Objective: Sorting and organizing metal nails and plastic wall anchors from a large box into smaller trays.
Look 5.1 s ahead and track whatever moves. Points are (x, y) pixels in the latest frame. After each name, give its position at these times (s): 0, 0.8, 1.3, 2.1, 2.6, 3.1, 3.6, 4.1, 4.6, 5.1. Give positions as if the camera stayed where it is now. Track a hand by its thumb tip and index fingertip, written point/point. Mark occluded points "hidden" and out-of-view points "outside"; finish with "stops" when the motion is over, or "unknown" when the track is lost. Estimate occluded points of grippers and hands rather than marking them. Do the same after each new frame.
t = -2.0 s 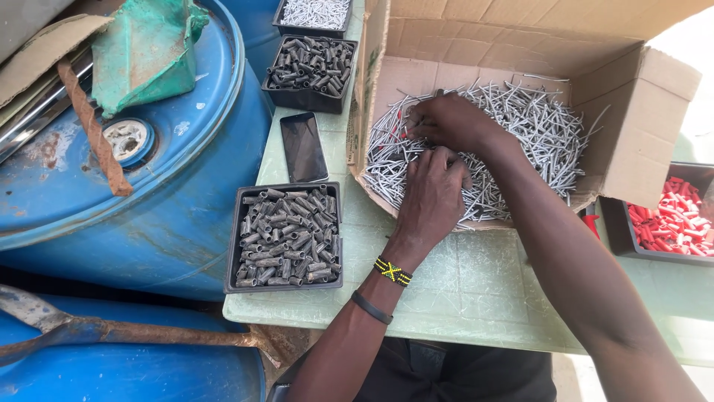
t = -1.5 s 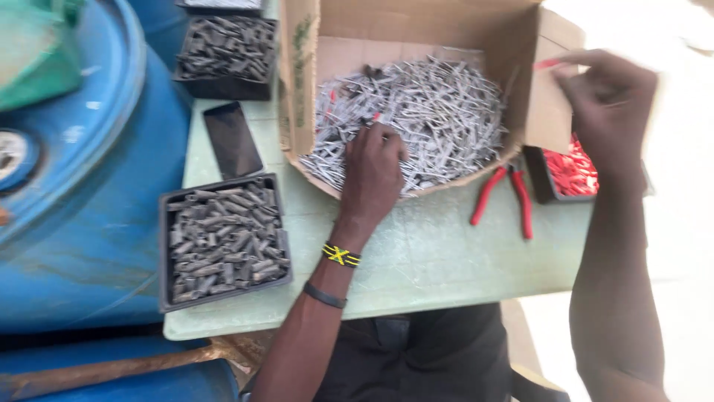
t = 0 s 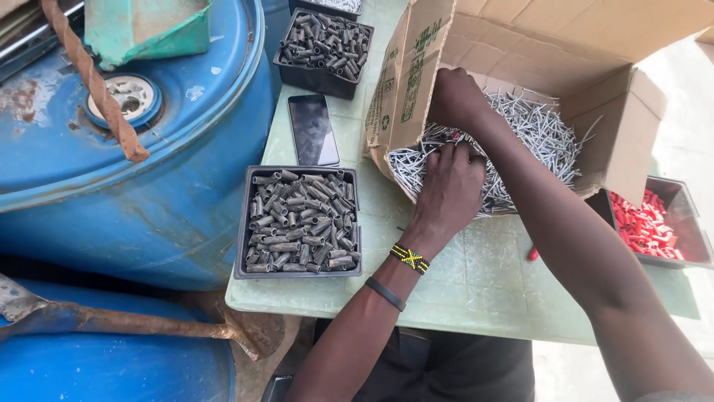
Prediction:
dark grey wall anchor: (478, 93) (478, 93) (478, 93) (478, 93) (478, 93) (466, 98) (520, 76) (533, 122) (562, 107) hidden
left hand: (473, 182)/(474, 172) (472, 179)/(474, 184) (473, 174)/(478, 183) (476, 173)/(487, 179) (478, 179)/(484, 183) (485, 176)/(482, 184) (482, 176)/(490, 184) (493, 148)/(484, 147) (481, 153)/(477, 153) (476, 161)/(470, 162)
right hand: (417, 105)/(430, 96) (414, 118)/(418, 114) (399, 132)/(407, 117) (704, 212)/(713, 209) (693, 202)/(698, 184) (469, 112)/(450, 99) (510, 91)/(500, 73) (516, 146)/(500, 116) (538, 123)/(531, 110) (314, 233)/(303, 233)

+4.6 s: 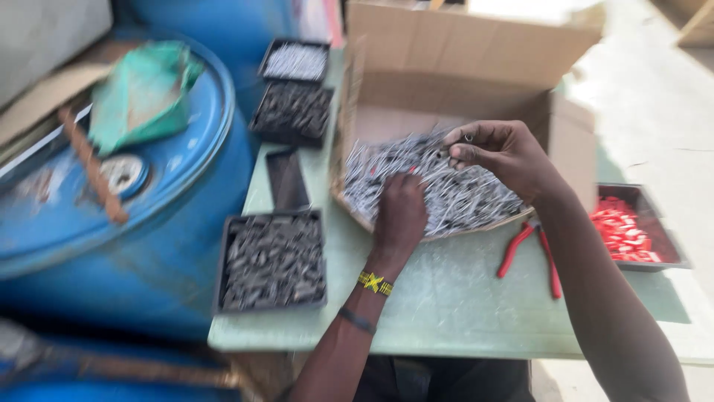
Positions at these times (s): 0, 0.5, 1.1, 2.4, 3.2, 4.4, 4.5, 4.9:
red plastic wall anchor: (414, 170) (414, 170) (414, 170) (414, 170) (414, 170) (414, 170) (395, 171) (449, 161)
left hand: (424, 184)/(423, 184) (428, 191)/(424, 192) (426, 194)/(423, 193) (432, 195)/(428, 187) (425, 200)/(432, 193) stops
right hand: (452, 154)/(448, 143) (255, 270)/(246, 271) (226, 263)/(213, 265) (422, 145)/(417, 143) (415, 152)/(415, 154) (402, 170)/(394, 167) (399, 172)/(390, 171) (394, 172)/(393, 167)

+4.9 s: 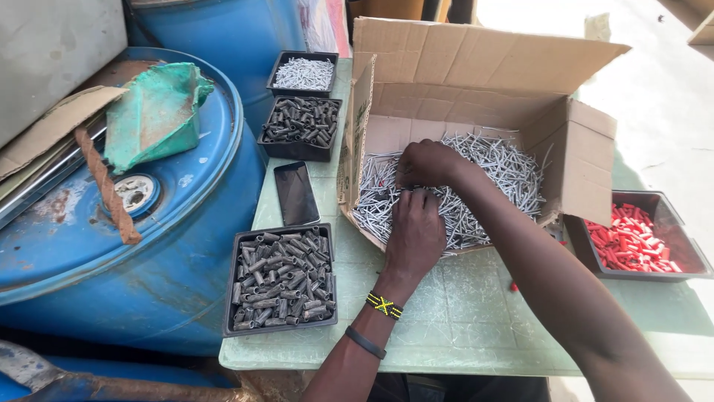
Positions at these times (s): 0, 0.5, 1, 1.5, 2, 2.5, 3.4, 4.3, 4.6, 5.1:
red plastic wall anchor: (454, 172) (548, 152) hidden hidden hidden hidden hidden hidden hidden hidden
left hand: (433, 216)/(437, 206) (430, 214)/(436, 206) (431, 218)/(438, 207) (430, 211)/(435, 205) (432, 205)/(433, 204) (427, 215)/(430, 210) (438, 205)/(439, 216) (401, 197)/(411, 187) (420, 196)/(415, 190) (411, 173)/(416, 166)
right hand: (399, 184)/(399, 179) (562, 156)/(551, 154) (674, 198)/(648, 179) (385, 283)/(371, 277) (300, 229)/(276, 231) (426, 161)/(422, 173) (372, 198)/(383, 194) (418, 148)/(417, 145) (436, 168)/(425, 161) (435, 168)/(430, 157)

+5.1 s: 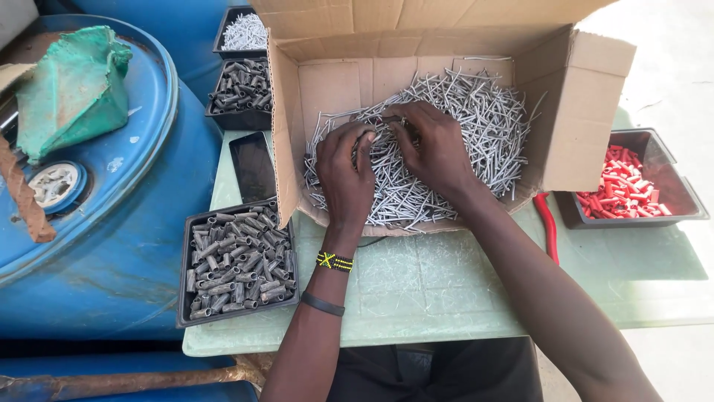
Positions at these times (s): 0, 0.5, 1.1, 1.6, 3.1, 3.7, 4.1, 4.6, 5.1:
dark grey wall anchor: (392, 119) (364, 140) (209, 267) hidden hidden hidden hidden hidden hidden
left hand: (366, 132)/(371, 123) (371, 144)/(371, 135) (361, 149)/(363, 139) (366, 141)/(361, 131) (363, 144)/(369, 158) (352, 138)/(361, 140) (370, 146)/(374, 144) (364, 158)/(358, 132) (370, 162)/(390, 159)
right hand: (393, 124)/(386, 112) (366, 139)/(363, 130) (231, 263)/(218, 269) (293, 232)/(271, 245) (207, 263)/(207, 270) (335, 268)/(323, 286) (395, 155)/(390, 132) (403, 147)/(399, 141) (437, 113)/(432, 107)

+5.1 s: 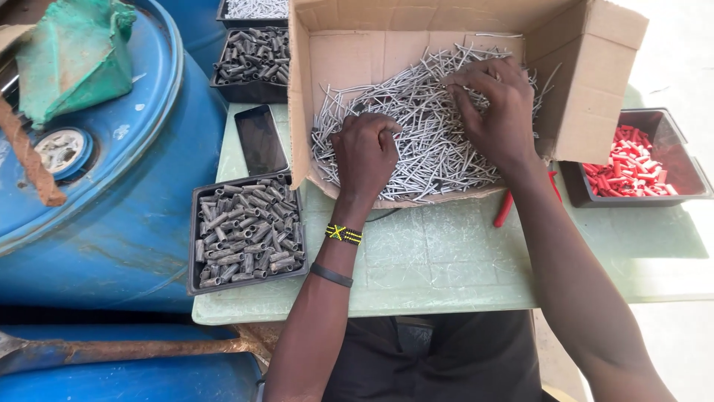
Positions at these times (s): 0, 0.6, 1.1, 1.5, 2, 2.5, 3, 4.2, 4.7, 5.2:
dark grey wall anchor: hidden hidden hidden hidden (408, 120) (410, 122) (407, 113) (409, 116) (312, 234) hidden
left hand: (381, 136)/(401, 133) (398, 131)/(395, 91) (395, 139)/(405, 112) (397, 141)/(408, 117) (416, 129)/(406, 115) (426, 129)/(404, 129) (410, 121)/(406, 118) (417, 123)/(413, 125) (416, 127)/(412, 132) (405, 125)/(405, 129)
right hand: (452, 85)/(447, 77) (444, 109)/(442, 92) (435, 117)/(435, 108) (420, 123)/(426, 112) (421, 120)/(423, 108) (425, 123)/(416, 113) (416, 132)/(406, 110) (415, 126)/(403, 116) (327, 244)/(311, 227) (220, 202)/(222, 206)

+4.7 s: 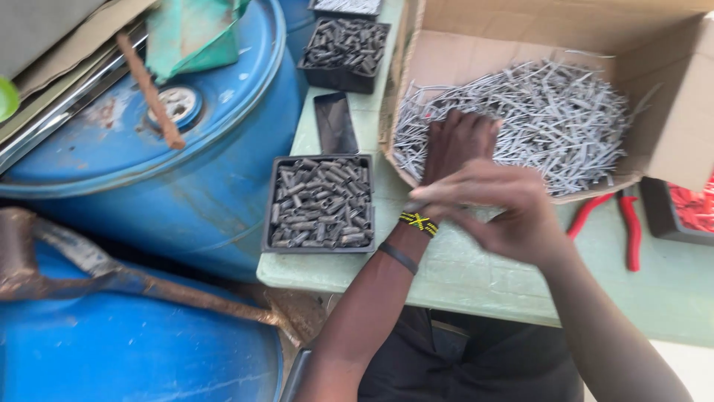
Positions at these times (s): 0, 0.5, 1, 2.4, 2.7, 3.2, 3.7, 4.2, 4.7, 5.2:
small bunch of metal nails: hidden hidden hidden (424, 115) (472, 76) hidden hidden hidden hidden hidden
small bunch of metal nails: hidden hidden hidden hidden hidden (433, 108) (461, 78) (449, 66) hidden hidden
left hand: (501, 128)/(492, 133) (495, 123)/(489, 129) (502, 120)/(492, 133) (498, 140)/(492, 148) (502, 136)/(500, 142) (501, 147)/(492, 154) (500, 145)/(494, 148) (503, 140)/(500, 139) (498, 141)/(498, 143) (497, 145)/(493, 149)
right hand: (425, 217)/(415, 198) (310, 169)/(310, 174) (321, 181)/(313, 185) (415, 133)/(420, 119) (474, 85)/(466, 79) (437, 119)/(425, 109) (454, 91)/(457, 79) (451, 75)/(450, 65) (442, 76)/(443, 64) (439, 100)/(431, 105)

